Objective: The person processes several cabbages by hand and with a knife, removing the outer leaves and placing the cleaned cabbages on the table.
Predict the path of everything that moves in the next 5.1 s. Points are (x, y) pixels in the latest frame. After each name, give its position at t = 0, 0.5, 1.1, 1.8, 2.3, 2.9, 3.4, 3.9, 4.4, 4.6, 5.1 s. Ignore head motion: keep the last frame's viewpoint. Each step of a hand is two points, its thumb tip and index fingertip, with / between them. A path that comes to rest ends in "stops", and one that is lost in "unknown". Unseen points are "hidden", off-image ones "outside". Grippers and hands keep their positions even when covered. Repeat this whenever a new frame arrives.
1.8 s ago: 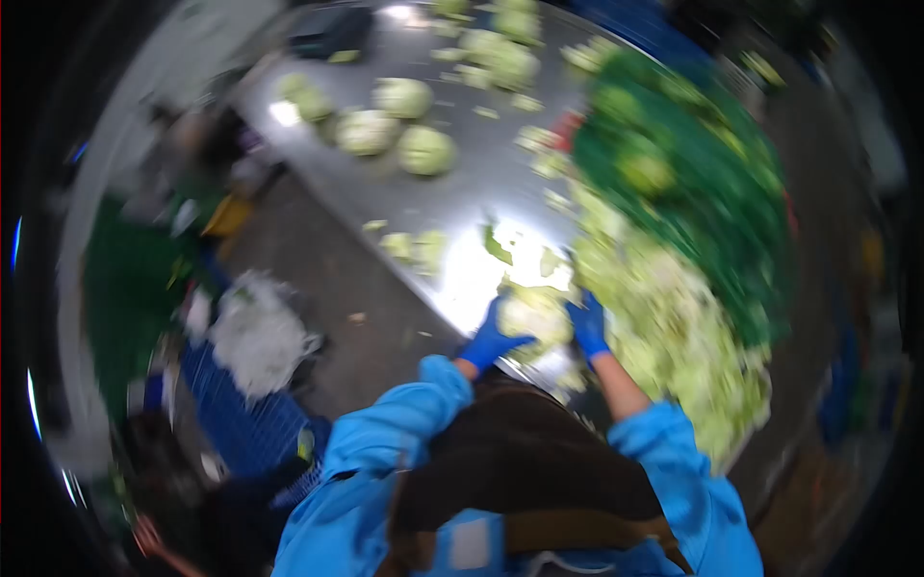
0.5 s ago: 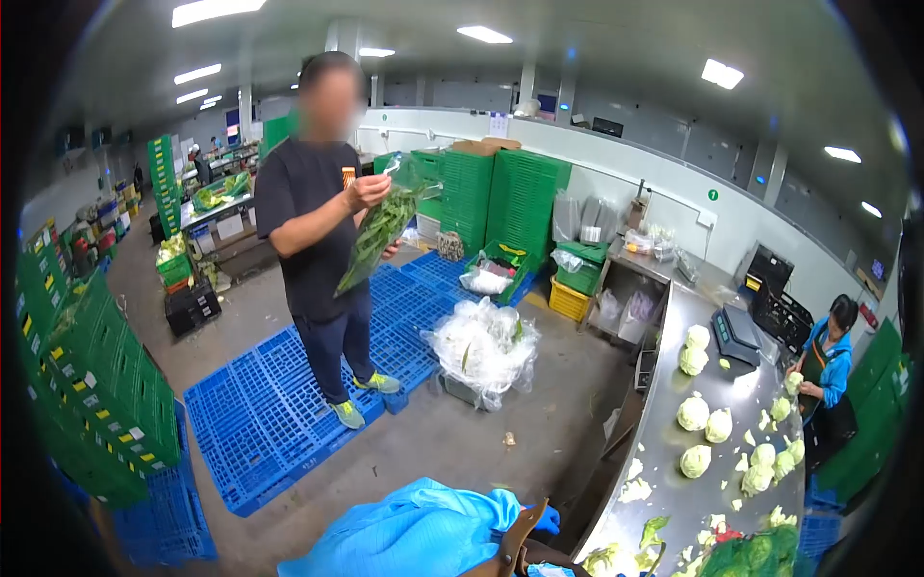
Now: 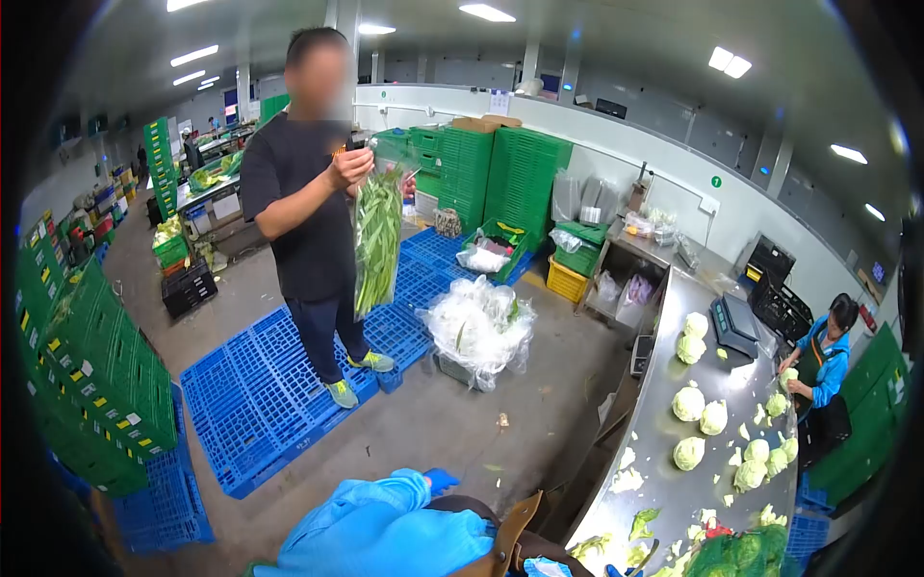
pale green cabbage: (595, 558) (595, 558) (595, 558) (595, 558) (595, 558) (595, 558) (595, 558) (595, 558) (597, 572) stops
left hand: (461, 479)/(452, 484) (466, 489)/(462, 487) (445, 499)/(446, 498) (446, 504)/(442, 503) (441, 506)/(447, 503) (442, 506)/(446, 505) (452, 502)/(450, 500) (595, 547)/(613, 519) outside/(633, 544) outside/(635, 542) outside/(637, 550)
right hand: (610, 571)/(624, 574) (609, 565)/(622, 567) (611, 566)/(625, 569) (613, 565)/(626, 569) (616, 567)/(622, 571) (613, 570)/(621, 573) (612, 571)/(620, 574) (606, 574)/(615, 576) outside outside outside

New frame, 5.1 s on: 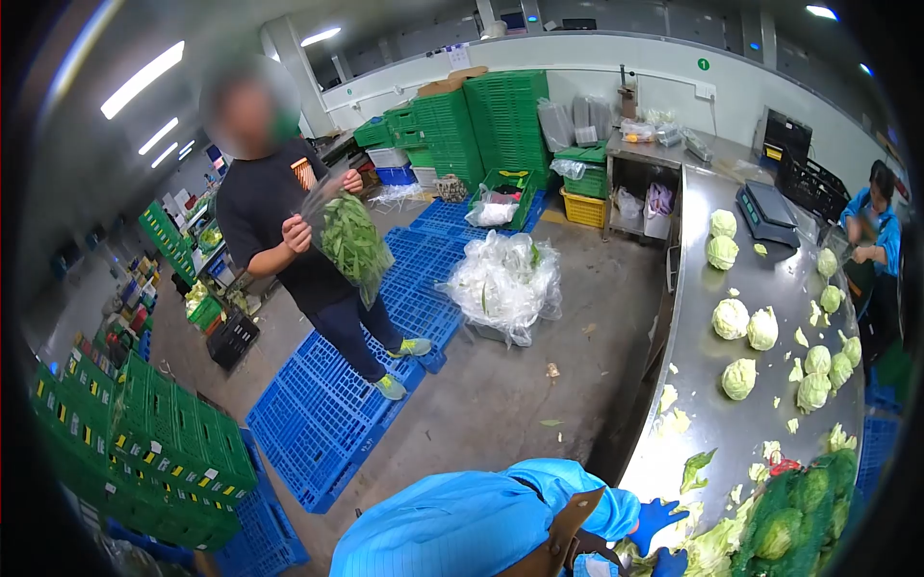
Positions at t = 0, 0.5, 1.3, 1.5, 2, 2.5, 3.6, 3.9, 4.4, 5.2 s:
pale green cabbage: (653, 541) (654, 536) (656, 533) (657, 532) (653, 535) (650, 535) (652, 530) (655, 512) (652, 517) (652, 503)
left hand: (638, 557)/(689, 508) (628, 545)/(676, 509) (648, 550)/(679, 502) (651, 548)/(682, 501) (631, 542)/(680, 512) (632, 539)/(685, 520) (632, 532)/(677, 523) (640, 510)/(682, 507) (663, 517)/(675, 511) (657, 498)/(678, 495)
right hand: (662, 555)/(662, 556) (650, 557)/(662, 560) (656, 563)/(679, 552) (655, 557)/(676, 545) (671, 540)/(674, 552) (660, 534)/(666, 543) (661, 548)/(661, 554) (661, 546)/(660, 556) (656, 541)/(663, 550) (639, 555)/(655, 568)

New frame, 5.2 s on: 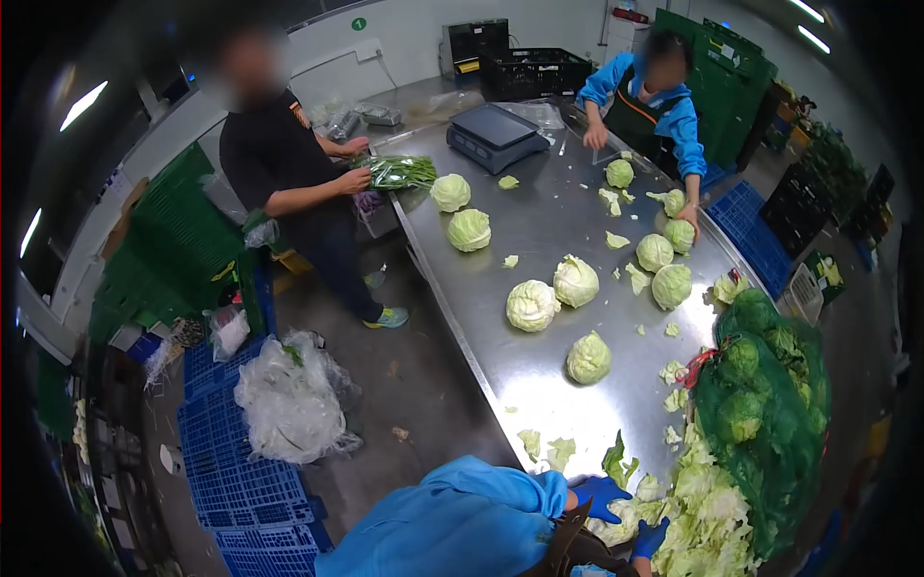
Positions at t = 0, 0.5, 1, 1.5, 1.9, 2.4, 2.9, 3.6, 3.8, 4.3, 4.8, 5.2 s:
pale green cabbage: (614, 521) (622, 522) (615, 518) (630, 501) (632, 503) (633, 503) (655, 480) (633, 479) (653, 488) (648, 486) (640, 486) (655, 472)
curved knife: hidden hidden hidden hidden (663, 488) (671, 489) (672, 497) (707, 501) (684, 484) (668, 510) (662, 483) (679, 471)
left hand: (615, 522)/(629, 495) (611, 532)/(628, 496) (626, 508)/(631, 484) (637, 507)/(640, 473) (637, 510)/(643, 473) (639, 508)/(642, 473) (642, 485)/(647, 449) (619, 476)/(626, 452) (623, 481)/(632, 451) (642, 506)/(644, 478) (624, 507)/(650, 463) (651, 495)/(658, 446)
right hand: (641, 524)/(664, 517) (638, 522)/(661, 516) (643, 516)/(672, 509) (644, 509)/(662, 491) (647, 510)/(656, 493) (659, 507)/(663, 499) (655, 505)/(687, 481) (701, 501)/(710, 495) (680, 504)/(695, 489) (651, 511)/(671, 493) (646, 496)/(663, 471) (670, 495)/(678, 481)

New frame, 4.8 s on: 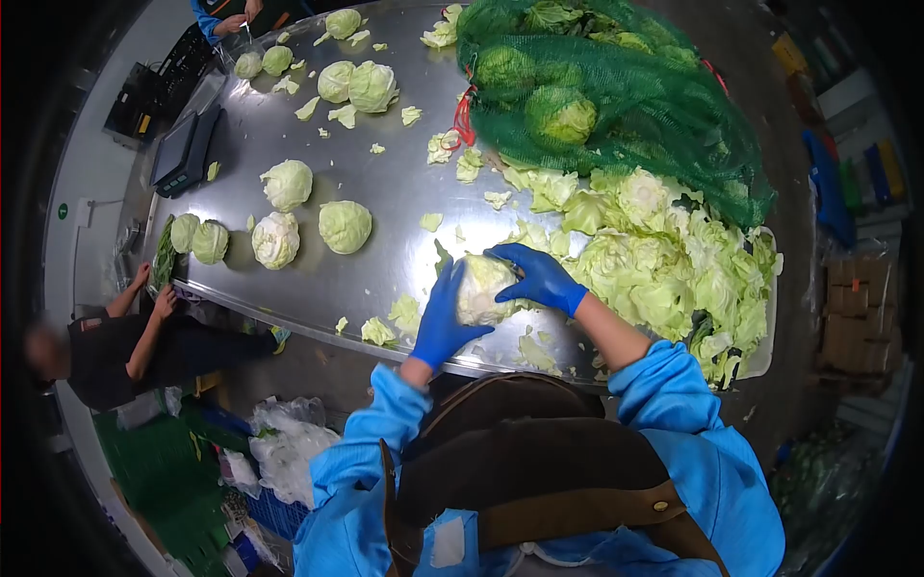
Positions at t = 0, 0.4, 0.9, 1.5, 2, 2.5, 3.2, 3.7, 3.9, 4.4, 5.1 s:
pale green cabbage: (482, 290) (493, 258) (490, 260) (493, 289) (491, 273) (489, 268) (490, 251) (463, 268) (472, 271) (493, 260) (446, 284)
curved knife: (505, 264) (511, 238) (515, 230) (567, 232) (503, 232) (506, 203) (509, 204) (552, 253) (533, 258) (523, 252) (511, 246)
left hand: (491, 321)/(461, 263) (515, 281)/(467, 233) (518, 270)/(472, 230) (500, 316)/(473, 255) (495, 302)/(477, 234) (485, 299)/(476, 226) (498, 277)/(466, 219) (471, 286)/(439, 241) (480, 293)/(445, 243) (512, 279)/(465, 234) (455, 298)/(418, 253)
right hand: (500, 293)/(495, 252) (527, 269)/(523, 247) (531, 251)/(529, 233) (566, 254)/(576, 238) (507, 247)/(519, 242) (507, 243)/(517, 231) (509, 246)/(521, 234) (558, 282)/(554, 267) (540, 269)/(536, 258) (532, 236)/(532, 228) (491, 277)/(508, 265)

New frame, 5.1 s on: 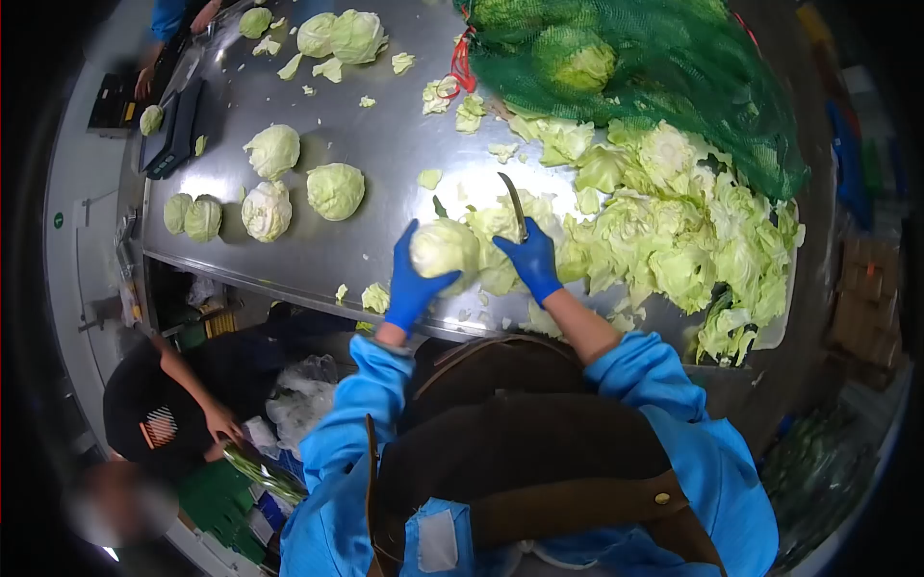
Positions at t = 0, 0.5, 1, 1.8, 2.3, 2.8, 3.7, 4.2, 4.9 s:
pale green cabbage: (443, 254) (452, 225) (477, 248) (486, 248) (473, 282) (475, 302) (525, 235) (522, 240) (511, 257)
curved knife: (515, 206) (448, 273) (522, 272) (520, 247) (598, 234) (597, 206) (590, 212) (559, 233) (570, 222)
left hand: (454, 269)/(411, 220) (412, 230)/(449, 206) (436, 236)/(475, 229) (441, 245)/(477, 228) (406, 258)/(469, 243) (455, 257)/(487, 236) (498, 307)/(458, 221) (542, 270)/(492, 213) (515, 295)/(489, 230)
right hand: (494, 243)/(513, 227) (472, 275)/(481, 212) (518, 270)/(532, 220) (520, 272)/(549, 204) (562, 237)/(578, 203) (568, 242)/(588, 190) (576, 240)/(556, 239) (576, 269)/(577, 236) (555, 228)/(570, 215)

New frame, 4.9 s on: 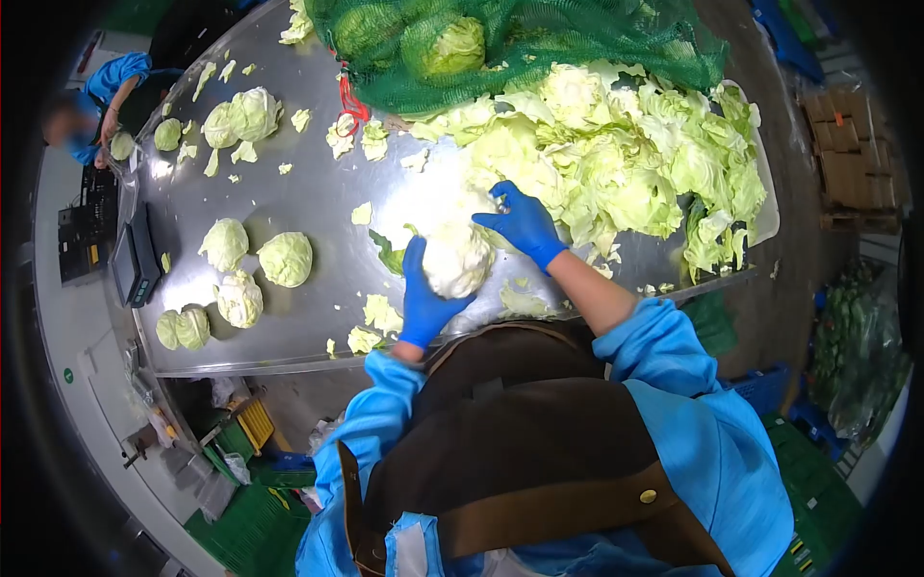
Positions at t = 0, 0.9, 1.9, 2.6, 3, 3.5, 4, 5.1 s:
pale green cabbage: (453, 258) (455, 257) (408, 285) (386, 295) (416, 314) (429, 393) (531, 356) (489, 382)
curved knife: (498, 202) (518, 203) hidden hidden hidden (432, 378) (574, 411) (500, 192)
left hand: (473, 292)/(422, 242) (484, 274)/(426, 233) (436, 310)/(371, 266) (433, 309)/(366, 293) (460, 337)/(400, 304) (436, 423)/(369, 345) (498, 374)/(477, 314) (483, 412)/(473, 366)
right hand: (484, 214)/(497, 195) (533, 226)/(538, 226) (430, 294)/(389, 257) (384, 322)/(398, 310) (457, 197)/(408, 213) (478, 404)/(427, 365) (608, 373)/(564, 359) (519, 214)/(519, 206)

